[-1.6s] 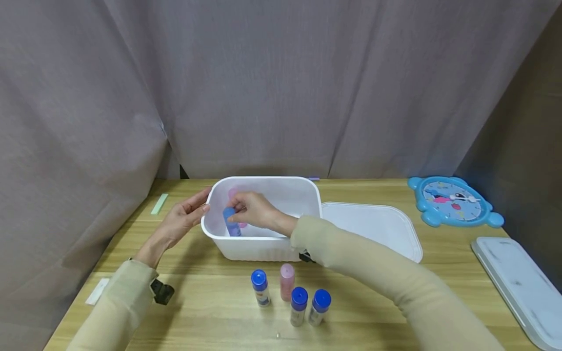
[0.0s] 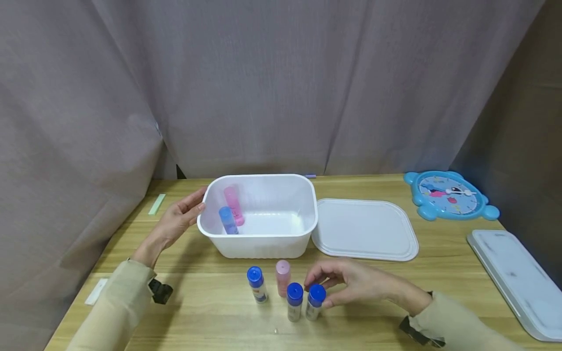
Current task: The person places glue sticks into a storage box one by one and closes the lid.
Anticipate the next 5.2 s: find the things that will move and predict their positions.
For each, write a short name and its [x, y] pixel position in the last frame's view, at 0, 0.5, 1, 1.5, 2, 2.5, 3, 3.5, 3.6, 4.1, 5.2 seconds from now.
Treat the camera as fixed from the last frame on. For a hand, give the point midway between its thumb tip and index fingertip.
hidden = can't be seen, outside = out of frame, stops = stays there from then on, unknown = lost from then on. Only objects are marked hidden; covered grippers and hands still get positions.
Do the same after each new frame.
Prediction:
white glue stick with blue cap: [315, 301] [320, 293] [312, 211] [267, 197] [257, 204] [252, 206] [255, 206] stops
white glue stick with blue cap: [294, 301] [294, 301] [294, 301] [294, 301] [294, 301] [294, 301] [294, 301] [294, 301] [294, 301] [294, 302] [311, 242]
right hand: [324, 292] [328, 279] [326, 193] [275, 183] [263, 190] [261, 195] [263, 192] [284, 182] [292, 196] [306, 285] [324, 220]

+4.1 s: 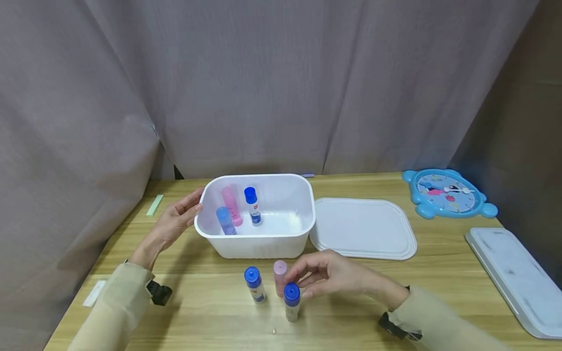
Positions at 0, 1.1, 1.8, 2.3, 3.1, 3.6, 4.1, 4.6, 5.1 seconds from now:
white glue stick with blue cap: [292, 302] [308, 242] [257, 219] [249, 222] stops
pink glue stick: [280, 278] [280, 278] [280, 278] [280, 278] [280, 278] [280, 278] [280, 277] [288, 276] [288, 200]
right hand: [304, 285] [321, 220] [264, 206] [256, 215] [275, 210] [288, 262] [287, 267] [295, 255] [306, 174]

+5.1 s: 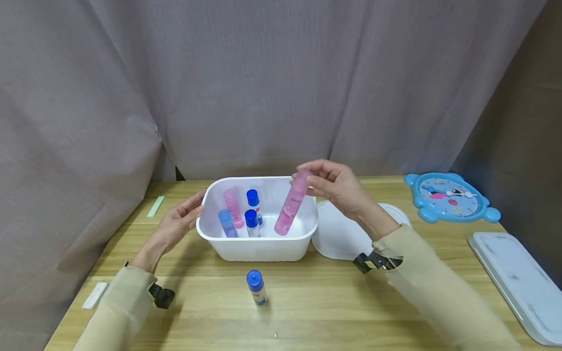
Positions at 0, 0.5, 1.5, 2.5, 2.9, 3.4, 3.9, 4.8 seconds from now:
pink glue stick: [292, 203] [279, 202] [275, 210] [274, 205] stops
white glue stick with blue cap: [256, 289] [256, 289] [256, 289] [256, 289] [256, 289] [258, 292] [280, 208] [275, 224]
right hand: [310, 176] [288, 188] [283, 193] [262, 272] [260, 279] [262, 274] [293, 187] [282, 216]

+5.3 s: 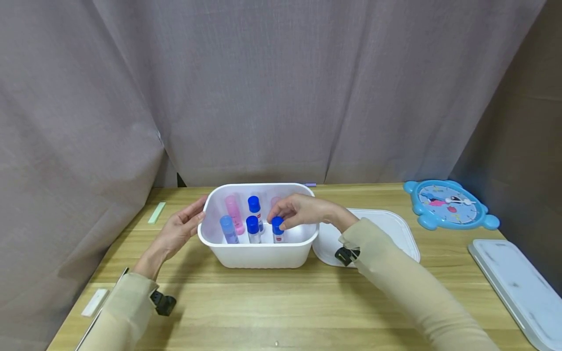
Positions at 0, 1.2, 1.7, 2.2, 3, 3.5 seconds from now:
right hand: [285, 225] [334, 196] [411, 215] [421, 232] [425, 233] [426, 237]

